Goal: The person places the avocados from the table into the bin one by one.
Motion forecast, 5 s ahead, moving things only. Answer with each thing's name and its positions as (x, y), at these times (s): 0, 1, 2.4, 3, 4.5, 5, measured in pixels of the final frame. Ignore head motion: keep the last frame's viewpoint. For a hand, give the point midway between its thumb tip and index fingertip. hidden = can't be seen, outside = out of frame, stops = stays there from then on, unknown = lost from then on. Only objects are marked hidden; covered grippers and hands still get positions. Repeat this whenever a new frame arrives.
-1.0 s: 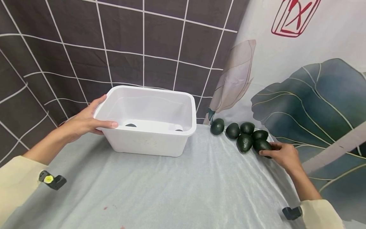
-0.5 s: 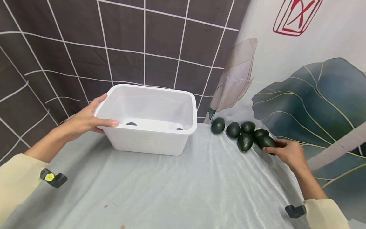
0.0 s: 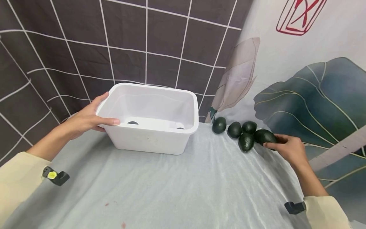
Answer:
dark green avocado: (265, 138) (261, 131) (245, 118) (236, 114) (220, 103) (214, 100)
right hand: (274, 140) (267, 131) (249, 119) (240, 115) (224, 104) (217, 101)

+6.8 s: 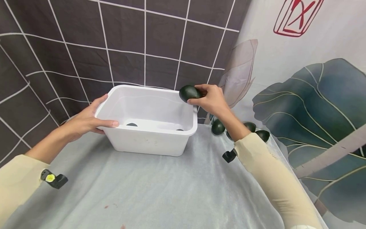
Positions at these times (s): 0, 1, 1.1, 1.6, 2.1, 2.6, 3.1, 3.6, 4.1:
dark green avocado: (190, 94) (161, 121) stops
right hand: (194, 94) (190, 97) (191, 97) (197, 98) (203, 102) (209, 106) (214, 110) (220, 115) (226, 120)

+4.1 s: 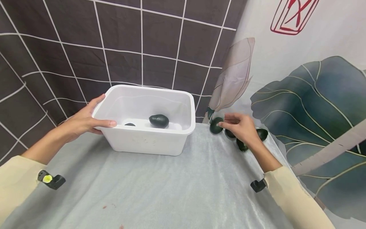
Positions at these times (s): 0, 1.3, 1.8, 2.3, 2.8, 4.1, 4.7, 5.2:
dark green avocado: (242, 143) (242, 143) (242, 143) (242, 143) (243, 141) (247, 134) (242, 126) (239, 117)
right hand: (224, 119) (241, 131) (249, 134) (251, 141) (249, 142) (253, 132) (247, 125) (245, 116)

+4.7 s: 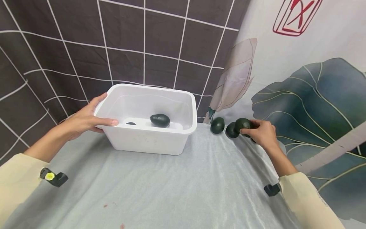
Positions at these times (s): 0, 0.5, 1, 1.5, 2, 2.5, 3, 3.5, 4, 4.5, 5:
dark green avocado: (244, 127) (241, 117) (235, 109) (226, 101) (219, 94) (207, 90) (195, 90) (187, 91) (184, 96) (174, 125) hidden
right hand: (248, 126) (246, 116) (238, 107) (228, 100) (221, 94) (210, 90) (199, 90) (190, 90) (185, 95) (184, 97) (187, 98)

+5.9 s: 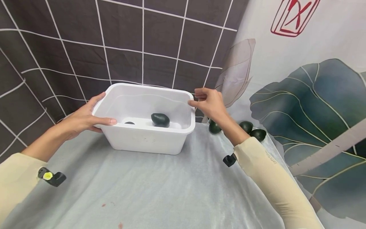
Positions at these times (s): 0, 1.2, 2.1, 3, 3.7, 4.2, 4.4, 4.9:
right hand: (194, 97) (208, 102) (212, 110) (217, 119) (221, 123) (220, 128) stops

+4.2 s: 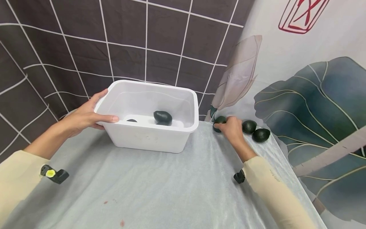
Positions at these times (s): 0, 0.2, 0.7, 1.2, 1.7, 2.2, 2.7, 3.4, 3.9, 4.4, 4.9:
dark green avocado: (220, 124) (220, 123) (221, 124) (222, 124) (224, 121) (227, 117) (228, 112) (227, 101) (224, 95) (220, 92) (215, 91)
right hand: (223, 126) (221, 127) (222, 127) (224, 125) (227, 120) (230, 116) (232, 111) (232, 100) (228, 95) (225, 92) (220, 90)

